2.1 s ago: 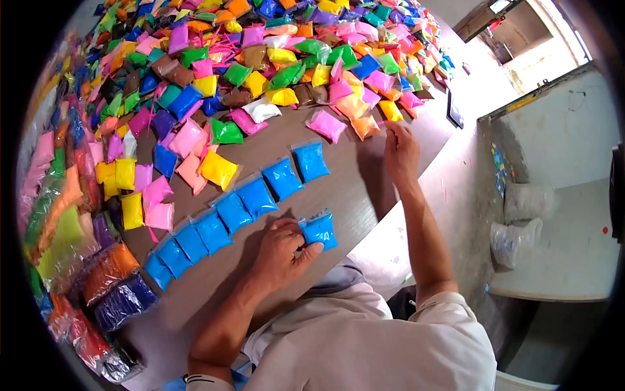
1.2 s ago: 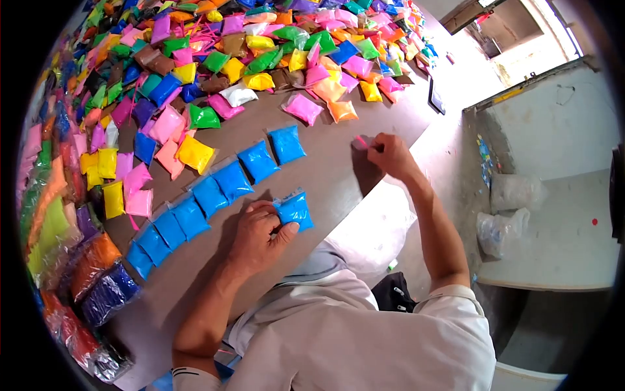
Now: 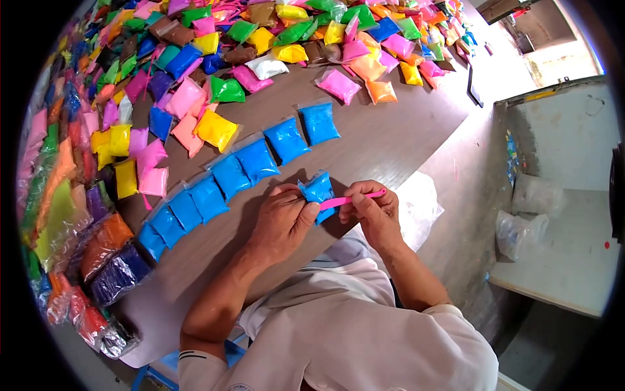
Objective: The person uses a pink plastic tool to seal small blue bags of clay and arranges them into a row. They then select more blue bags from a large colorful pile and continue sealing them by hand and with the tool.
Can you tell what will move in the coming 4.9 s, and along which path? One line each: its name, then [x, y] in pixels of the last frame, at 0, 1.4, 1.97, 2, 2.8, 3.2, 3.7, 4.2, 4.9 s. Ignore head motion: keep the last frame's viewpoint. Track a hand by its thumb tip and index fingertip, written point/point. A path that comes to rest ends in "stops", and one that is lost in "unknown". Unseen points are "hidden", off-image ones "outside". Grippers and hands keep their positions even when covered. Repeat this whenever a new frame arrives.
blue clay bag: [318, 195] [318, 185] [321, 190] [321, 190] [317, 186] [324, 180] [329, 187] [335, 183] [330, 187]
pink plastic tool: [352, 198] [340, 194] [346, 198] [347, 198] [356, 204] [356, 191] [352, 221] [362, 194] [366, 196]
right hand: [357, 194]/[345, 192] [325, 207]/[328, 197] [462, 167]/[462, 158] [470, 166]/[469, 155] [342, 204]/[339, 194] [342, 187]/[342, 175] [340, 211]/[343, 205] [347, 191]/[349, 183] [351, 192]/[352, 187]

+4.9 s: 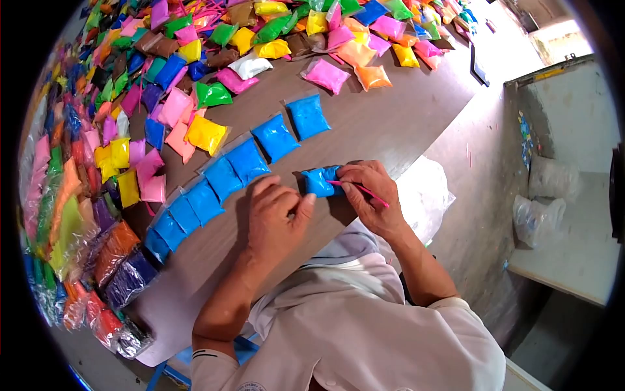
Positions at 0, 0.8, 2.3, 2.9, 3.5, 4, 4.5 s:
blue clay bag: [321, 182] [320, 195] [321, 192] [320, 189] [347, 175] [323, 187] [311, 187]
pink plastic tool: [359, 190] [367, 201] [350, 224] [335, 215] [371, 184] [366, 203] [370, 186]
right hand: [344, 186]/[344, 180] [354, 192]/[357, 186] [339, 215]/[344, 214] [331, 204]/[335, 201] [356, 177]/[357, 178] [346, 206]/[351, 211] [351, 186]/[352, 185]

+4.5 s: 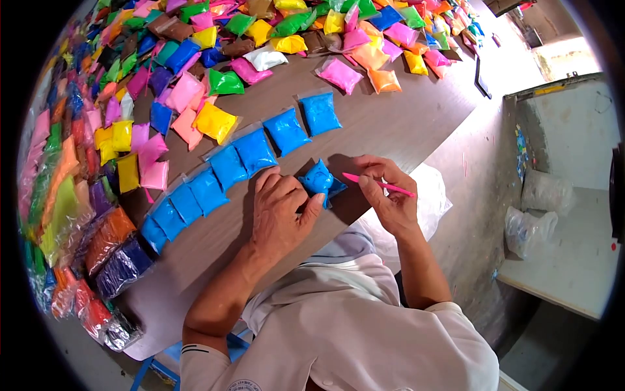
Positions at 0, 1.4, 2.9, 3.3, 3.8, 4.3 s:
blue clay bag: [320, 183] [330, 179] [329, 198] [326, 193] [331, 193] [322, 191]
pink plastic tool: [379, 185] [359, 188] [365, 208] [353, 214] [381, 204] [356, 202]
right hand: [360, 184]/[361, 183] [347, 178]/[348, 171] [354, 198]/[359, 192] [346, 204]/[347, 199] [368, 195]/[369, 189] [341, 195]/[341, 189]

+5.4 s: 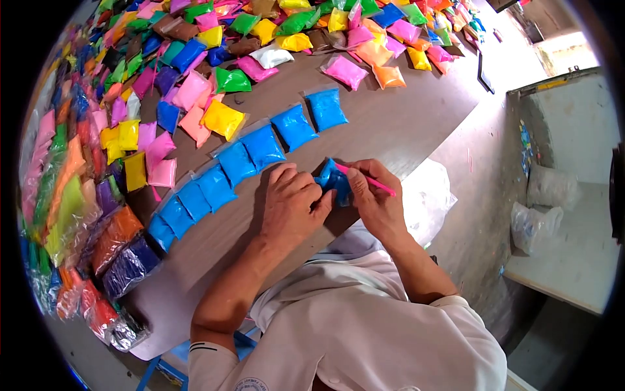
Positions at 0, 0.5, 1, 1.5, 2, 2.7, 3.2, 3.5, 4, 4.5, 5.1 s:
pink plastic tool: [366, 179] [369, 184] [356, 192] [348, 197] [372, 192] [378, 197] [362, 191] [383, 184] [358, 190] [389, 187] [381, 180]
right hand: [350, 172]/[348, 173] [354, 174]/[354, 168] [342, 184]/[345, 179] [340, 188]/[342, 181] [363, 186]/[366, 180] [367, 189]/[373, 186] [354, 182]/[358, 177] [371, 174]/[376, 172] [345, 184]/[348, 179] [376, 176]/[381, 174] [371, 171]/[376, 170]

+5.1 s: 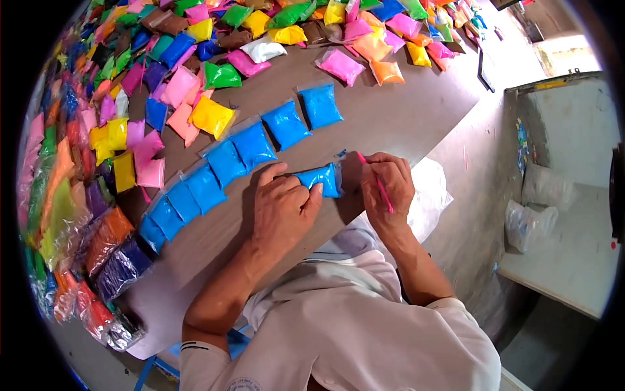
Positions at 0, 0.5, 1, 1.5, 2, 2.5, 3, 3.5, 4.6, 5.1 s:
pink plastic tool: [376, 182] [370, 176] [365, 181] [365, 185] [366, 208] [367, 208] [371, 198] [379, 183] [375, 185] [376, 180]
right hand: [366, 171]/[371, 171] [360, 167]/[364, 166] [355, 173]/[358, 169] [354, 178]/[359, 175] [355, 201]/[358, 196] [355, 204]/[362, 199] [360, 195]/[368, 189] [362, 178]/[363, 180] [355, 181]/[358, 183] [357, 175]/[359, 179]

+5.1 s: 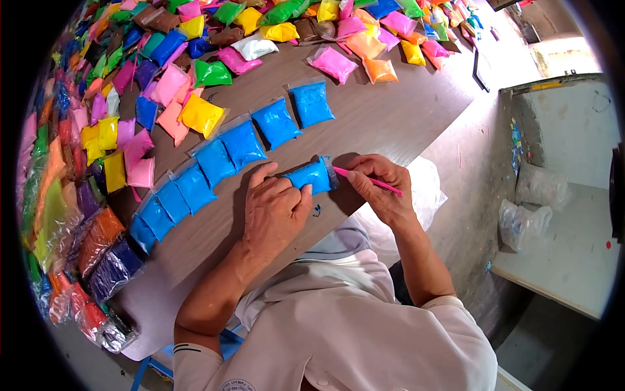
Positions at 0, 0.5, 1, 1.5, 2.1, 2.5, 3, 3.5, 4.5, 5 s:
pink plastic tool: [368, 180] [365, 182] [355, 169] [360, 175] [363, 183] [360, 182] [358, 181] [349, 176] [346, 179] [349, 181]
right hand: [348, 175]/[350, 179] [344, 179]/[347, 180] [335, 166]/[340, 164] [344, 165]/[349, 166] [345, 175]/[348, 177] [343, 175]/[346, 177] [341, 174]/[344, 176] [332, 170]/[338, 168] [333, 166]/[341, 165] [337, 171]/[345, 171]

